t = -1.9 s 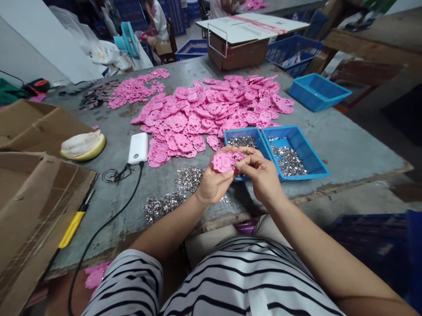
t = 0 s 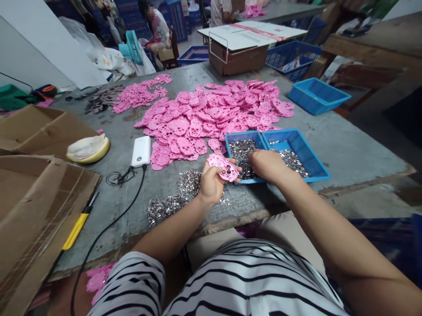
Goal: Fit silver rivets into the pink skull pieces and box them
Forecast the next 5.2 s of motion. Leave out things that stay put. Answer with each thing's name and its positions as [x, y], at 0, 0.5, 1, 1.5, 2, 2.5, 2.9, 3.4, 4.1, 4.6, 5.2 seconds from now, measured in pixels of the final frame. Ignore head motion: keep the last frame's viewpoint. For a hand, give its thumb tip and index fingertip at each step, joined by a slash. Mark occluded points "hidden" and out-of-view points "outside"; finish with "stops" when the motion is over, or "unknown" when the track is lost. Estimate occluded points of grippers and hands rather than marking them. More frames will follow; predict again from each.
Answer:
pink plastic skull piece: [223, 167] [224, 168] [224, 168] [226, 169] [225, 169] [224, 170] [225, 170] [225, 166] [225, 166] [227, 167] [234, 172]
left hand: [225, 167]/[221, 151] [228, 169]/[221, 152] [230, 171]/[222, 153] [235, 170]/[222, 153] [240, 169]/[223, 156] [239, 170]/[223, 157] [239, 168]/[225, 155] [210, 165]/[221, 148] [214, 171]/[217, 149] [240, 172]/[220, 148] [240, 175]/[234, 163]
right hand: [254, 162]/[250, 164] [253, 156]/[249, 158] [243, 159]/[249, 156] [246, 158]/[248, 158] [240, 169]/[234, 171] [234, 168]/[237, 170] [232, 167]/[239, 170] [237, 170]/[240, 174] [234, 167]/[236, 171] [270, 146]/[270, 143] [279, 156]/[277, 156]

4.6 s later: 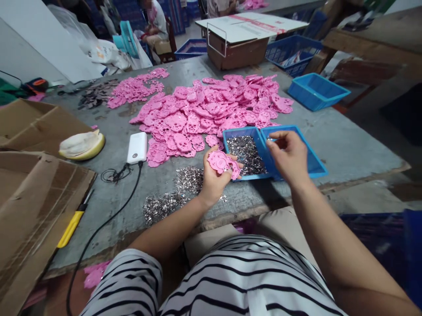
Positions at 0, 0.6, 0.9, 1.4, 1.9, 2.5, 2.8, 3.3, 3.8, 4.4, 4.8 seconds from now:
pink plastic skull piece: [224, 164] [230, 169] [230, 168] [228, 168] [224, 166] [223, 166] [222, 165] [221, 164] [220, 165] [224, 165] [234, 173]
left hand: [236, 168]/[216, 144] [237, 172]/[231, 160] [238, 170]/[232, 159] [236, 171]/[230, 160] [240, 168]/[224, 158] [239, 168]/[224, 160] [239, 167]/[223, 160] [237, 168]/[221, 159] [236, 170]/[221, 159] [234, 171]/[224, 154] [234, 174]/[237, 150]
right hand: [267, 142]/[267, 139] [276, 153]/[274, 153] [279, 152]/[275, 151] [265, 148]/[274, 152] [239, 162]/[242, 169] [237, 166]/[233, 171] [238, 166]/[232, 167] [238, 168]/[232, 167] [233, 167]/[237, 171] [236, 164]/[239, 172] [239, 170]/[243, 176]

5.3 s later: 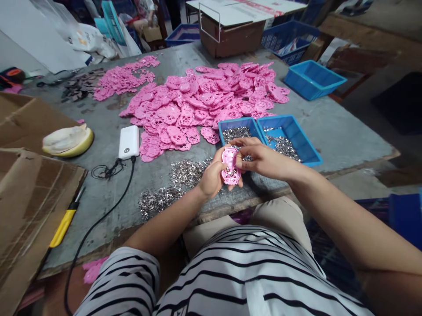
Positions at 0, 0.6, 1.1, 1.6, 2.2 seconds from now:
left hand: [231, 166]/[230, 140] [231, 165]/[232, 142] [232, 167]/[232, 143] [241, 172]/[231, 144] [231, 167]/[226, 139]
right hand: [234, 165]/[237, 170] [234, 166]/[237, 169] [234, 166]/[236, 169] [234, 166]/[236, 170] [255, 158]/[256, 161]

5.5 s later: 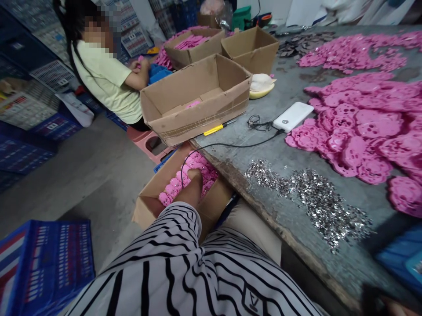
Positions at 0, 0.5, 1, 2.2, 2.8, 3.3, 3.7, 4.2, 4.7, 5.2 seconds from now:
pink plastic skull piece: hidden hidden hidden [359, 151] [259, 155] [280, 160] [278, 157] [274, 157] [277, 157] [281, 159]
blue plastic tray full of silver rivets: [405, 255] [405, 255] [405, 255] [405, 255] [405, 255] outside outside stops

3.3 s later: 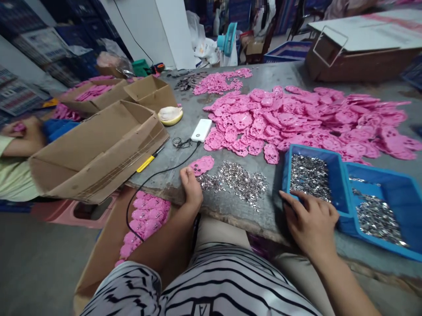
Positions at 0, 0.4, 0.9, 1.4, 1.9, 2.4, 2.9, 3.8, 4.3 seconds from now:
pink plastic skull piece: [201, 165] [199, 164] [197, 165] [198, 164] [201, 164] [211, 162] [215, 162] [222, 206] [212, 184]
left hand: [187, 167]/[189, 172] [184, 166]/[187, 171] [183, 167]/[186, 171] [184, 166]/[187, 171] [187, 165]/[190, 169] [197, 161]/[199, 166] [202, 157]/[202, 162] [225, 189]/[222, 195] [219, 173]/[217, 177]
right hand: [286, 202]/[281, 193] [257, 203]/[247, 196] [220, 179]/[217, 177] [223, 170]/[224, 172] [228, 169]/[229, 172] [235, 196]/[233, 187] [237, 185]/[236, 178] [241, 185]/[240, 176] [241, 184]/[241, 177]

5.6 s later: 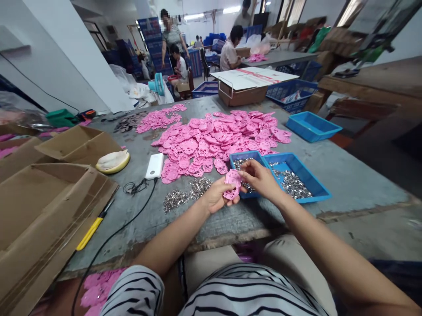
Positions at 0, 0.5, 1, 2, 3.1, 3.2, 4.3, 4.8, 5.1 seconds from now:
pink plastic skull piece: [232, 184] [204, 173] [207, 176] [219, 186] stops
blue plastic tray full of silver rivets: [251, 171] [256, 174] [259, 173] stops
left hand: [237, 185]/[237, 179] [204, 163]/[206, 171] [211, 169]/[210, 171] [225, 176]/[223, 181] [235, 187]/[228, 180] [235, 187]/[228, 180] [234, 194]/[234, 183] stops
right hand: [239, 173]/[240, 170] [260, 195]/[261, 194] [260, 183]/[259, 181] [257, 179]/[254, 182] [235, 191]/[235, 196] [235, 191]/[236, 196] [233, 190]/[237, 199] [283, 173]/[279, 172] unknown

